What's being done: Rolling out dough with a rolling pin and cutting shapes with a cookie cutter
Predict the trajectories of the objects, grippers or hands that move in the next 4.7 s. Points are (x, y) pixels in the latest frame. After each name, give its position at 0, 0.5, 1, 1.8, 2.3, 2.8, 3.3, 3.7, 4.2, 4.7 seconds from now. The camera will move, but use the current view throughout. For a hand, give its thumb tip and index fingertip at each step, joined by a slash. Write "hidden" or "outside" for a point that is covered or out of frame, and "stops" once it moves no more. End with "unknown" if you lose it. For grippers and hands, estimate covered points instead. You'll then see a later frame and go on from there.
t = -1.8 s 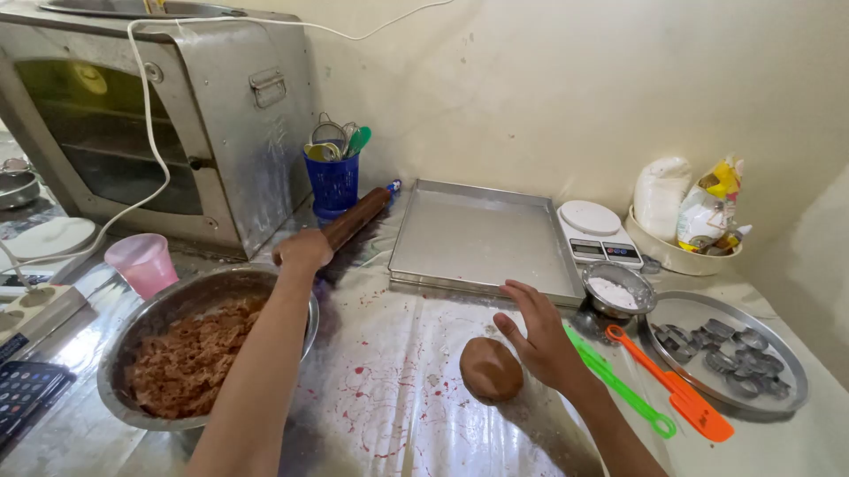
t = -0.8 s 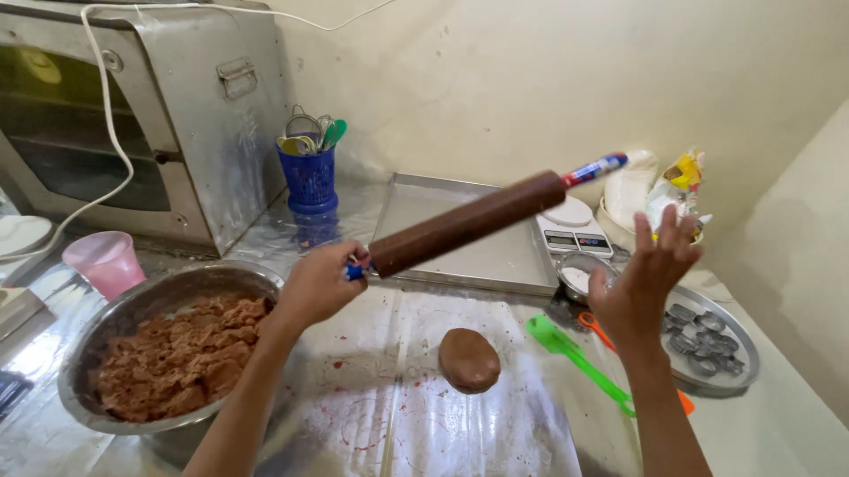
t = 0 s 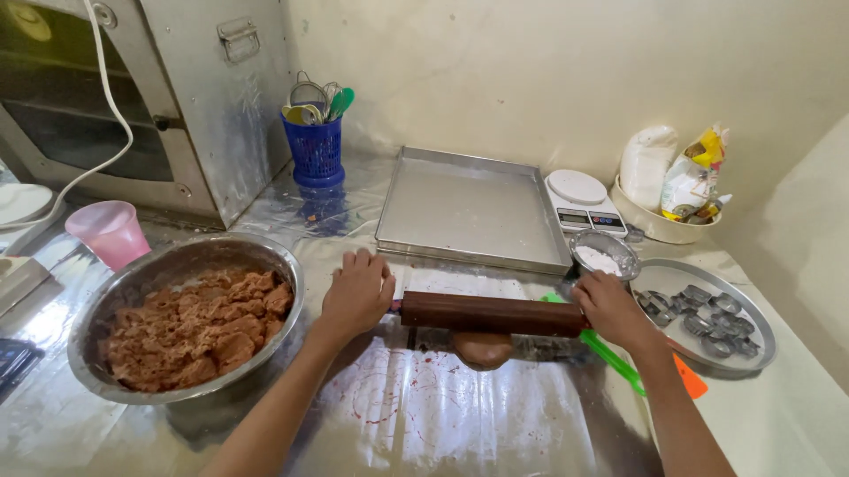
wooden rolling pin with blue floral handles: (492, 314) (496, 331) (495, 352) (486, 298) (492, 336) (489, 328) (490, 308) (495, 354) (484, 301) (492, 346)
left hand: (392, 280)/(383, 281) (391, 292)/(393, 278) (387, 313)/(388, 287) (390, 267)/(383, 233) (384, 305)/(381, 278) (390, 290)/(379, 260) (390, 277)/(385, 242) (378, 327)/(377, 292) (387, 267)/(379, 229) (375, 318)/(380, 289)
right hand: (570, 289)/(576, 295) (592, 325)/(580, 293) (598, 343)/(586, 315) (568, 282)/(566, 245) (594, 327)/(584, 281) (583, 318)/(577, 272) (575, 300)/(569, 255) (602, 352)/(580, 304) (563, 282)/(560, 242) (597, 339)/(583, 297)

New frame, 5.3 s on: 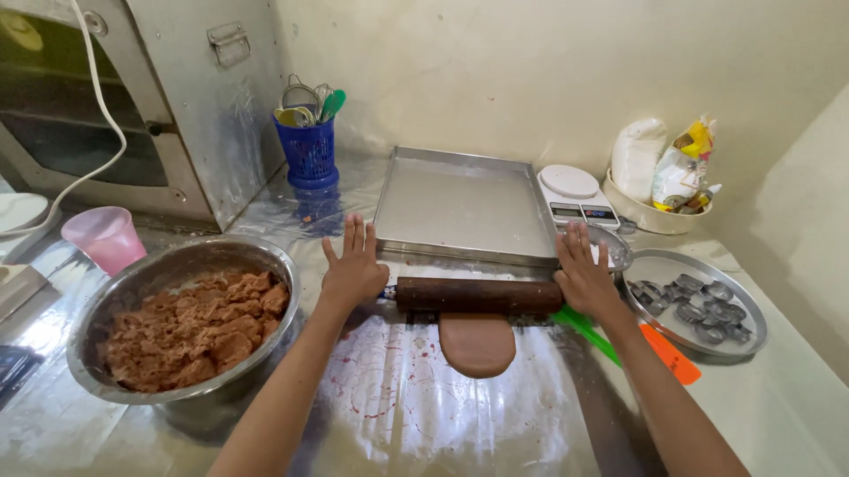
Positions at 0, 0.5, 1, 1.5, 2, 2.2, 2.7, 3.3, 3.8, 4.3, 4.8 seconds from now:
wooden rolling pin with blue floral handles: (479, 295) (488, 350) (489, 368) (480, 311) (474, 284) (473, 281) (482, 321) (484, 339) (486, 357) (482, 319) (476, 293)
piece of smooth brown dough: (476, 334) (476, 325) (476, 332) (475, 339) (474, 335) (475, 334) (477, 344) (477, 341) (482, 353) (478, 345) (476, 338)
left hand: (380, 266)/(371, 227) (368, 329)/(367, 296) (368, 346)/(367, 310) (375, 285)/(368, 248) (371, 254)/(352, 224) (369, 252)/(353, 221) (369, 301)/(363, 265) (368, 315)/(361, 282) (365, 336)/(361, 299) (377, 286)/(366, 263) (370, 259)/(359, 234)
right hand: (559, 272)/(557, 235) (599, 341)/(582, 298) (603, 366)/(584, 323) (568, 290)/(563, 248) (552, 258)/(555, 215) (553, 260)/(552, 214) (582, 311)/(562, 266) (594, 334)/(568, 292) (605, 358)/(579, 314) (578, 305)/(565, 270) (571, 276)/(563, 246)

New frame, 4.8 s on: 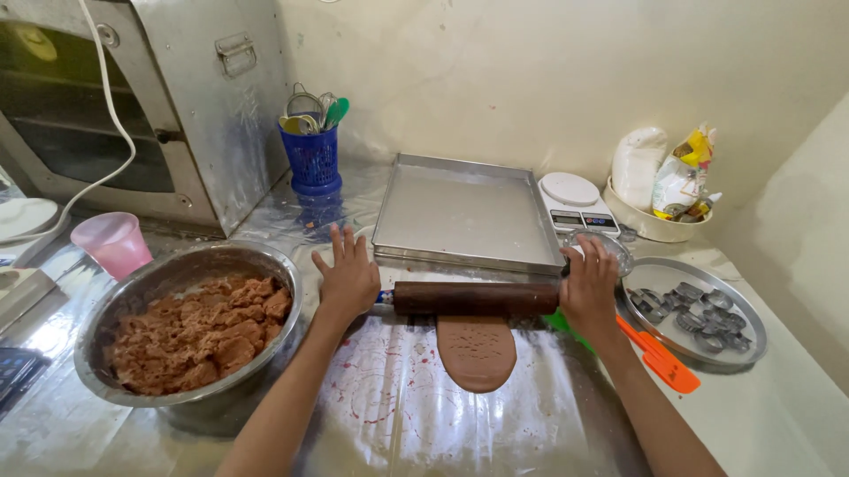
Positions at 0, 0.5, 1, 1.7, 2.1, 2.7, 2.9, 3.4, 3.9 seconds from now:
wooden rolling pin with blue floral handles: (476, 298) (474, 287) (474, 282) (472, 272) (478, 300) (488, 349) (486, 340) (482, 330) (477, 299)
left hand: (372, 264)/(361, 239) (384, 252)/(373, 263) (386, 284)/(373, 268) (384, 261)/(373, 255) (382, 260)/(372, 257) (368, 320)/(354, 291) (368, 308)/(354, 285) (372, 311)/(366, 280) (378, 254)/(367, 232)
right hand: (571, 282)/(563, 252) (553, 280)/(546, 277) (556, 296)/(553, 280) (550, 289)/(550, 276) (565, 272)/(561, 286) (591, 343)/(586, 342) (583, 331)/(578, 325) (576, 322)/(567, 289) (556, 276)/(557, 236)

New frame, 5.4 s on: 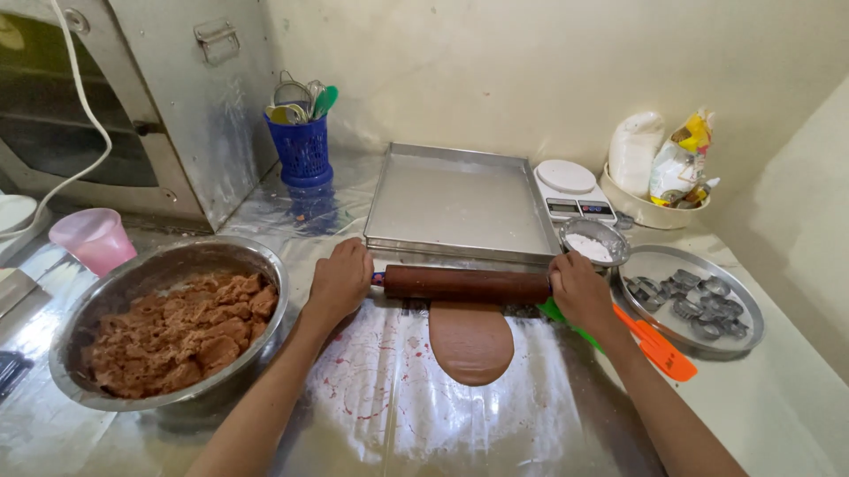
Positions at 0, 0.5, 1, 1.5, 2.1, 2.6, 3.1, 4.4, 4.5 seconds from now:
wooden rolling pin with blue floral handles: (467, 285) (474, 332) (474, 322) (472, 295) (478, 303) (481, 344) (484, 374) (464, 272) (463, 277)
left hand: (369, 257)/(364, 257) (363, 323)/(367, 306) (347, 344)/(361, 310) (364, 273)/(380, 252) (376, 258)/(357, 217) (364, 319)/(359, 274) (364, 348)/(357, 311) (375, 277)/(365, 262) (381, 279)/(369, 262)
right hand: (556, 268)/(555, 276) (583, 327)/(560, 303) (591, 339)/(575, 322) (567, 279)/(553, 272) (553, 266)/(537, 229) (556, 319)/(555, 287) (581, 352)/(567, 323) (538, 250)/(555, 282) (537, 254)/(551, 284)

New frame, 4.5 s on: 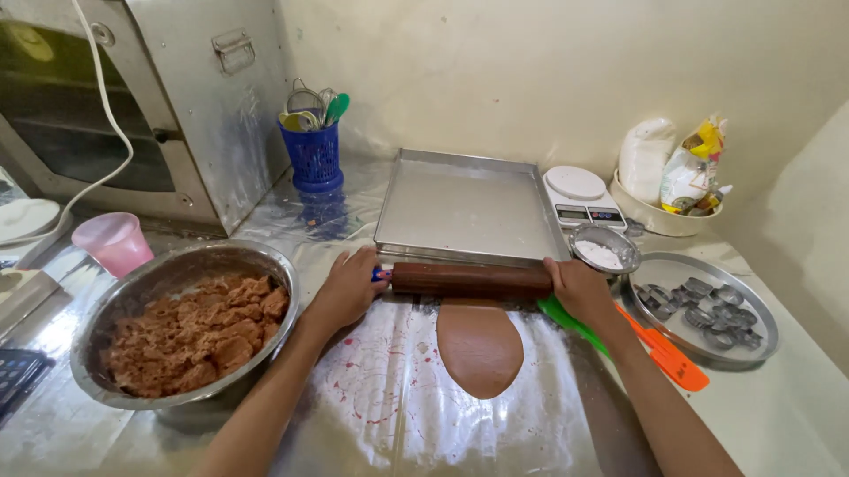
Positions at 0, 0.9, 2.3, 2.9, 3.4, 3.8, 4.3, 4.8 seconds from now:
wooden rolling pin with blue floral handles: (472, 281) (477, 339) (478, 387) (519, 345) (590, 325) (620, 338) (621, 346) (605, 333)
left hand: (390, 282)/(379, 265) (371, 335)/(376, 310) (362, 394)/(360, 361) (395, 301)/(404, 262) (539, 379)/(496, 320) (530, 357)/(495, 310) (508, 360)/(496, 328) (500, 367)/(500, 352)
right hand: (546, 259)/(561, 289) (580, 343)/(568, 313) (600, 388)/(582, 358) (612, 402)/(612, 382) (668, 401)/(672, 376) (697, 418)/(707, 409) (710, 417)/(718, 401) (697, 392)/(689, 335)

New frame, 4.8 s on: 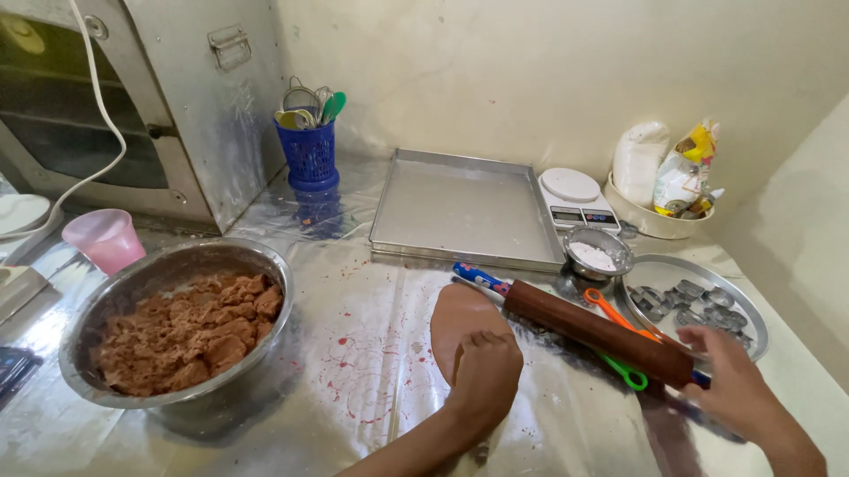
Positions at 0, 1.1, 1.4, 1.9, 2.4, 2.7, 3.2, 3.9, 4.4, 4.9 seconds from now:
wooden rolling pin with blue floral handles: (597, 333) (593, 334) (593, 334) (593, 334) (593, 334) (593, 334) (593, 334) (585, 325) (570, 315) (575, 318)
piece of smooth brown dough: (471, 334) (461, 329) (458, 319) (441, 313) (471, 317) (463, 351) stops
left hand: (493, 367)/(493, 352) (493, 349)/(501, 333) (489, 299)/(482, 314) (425, 264)/(437, 285) (431, 272)/(440, 288) (423, 297)/(427, 310) (423, 291)/(427, 273) (445, 320)/(424, 292) (398, 310)/(410, 281) (398, 333)/(411, 294)
right hand: (687, 392)/(680, 335) (512, 339)/(471, 314) (479, 320)/(470, 305) (478, 310)/(474, 291) (516, 315)/(507, 311) (501, 341)/(493, 334) (527, 298)/(515, 295) (544, 332)/(548, 289) (528, 321)/(536, 274) (532, 323)/(536, 275)

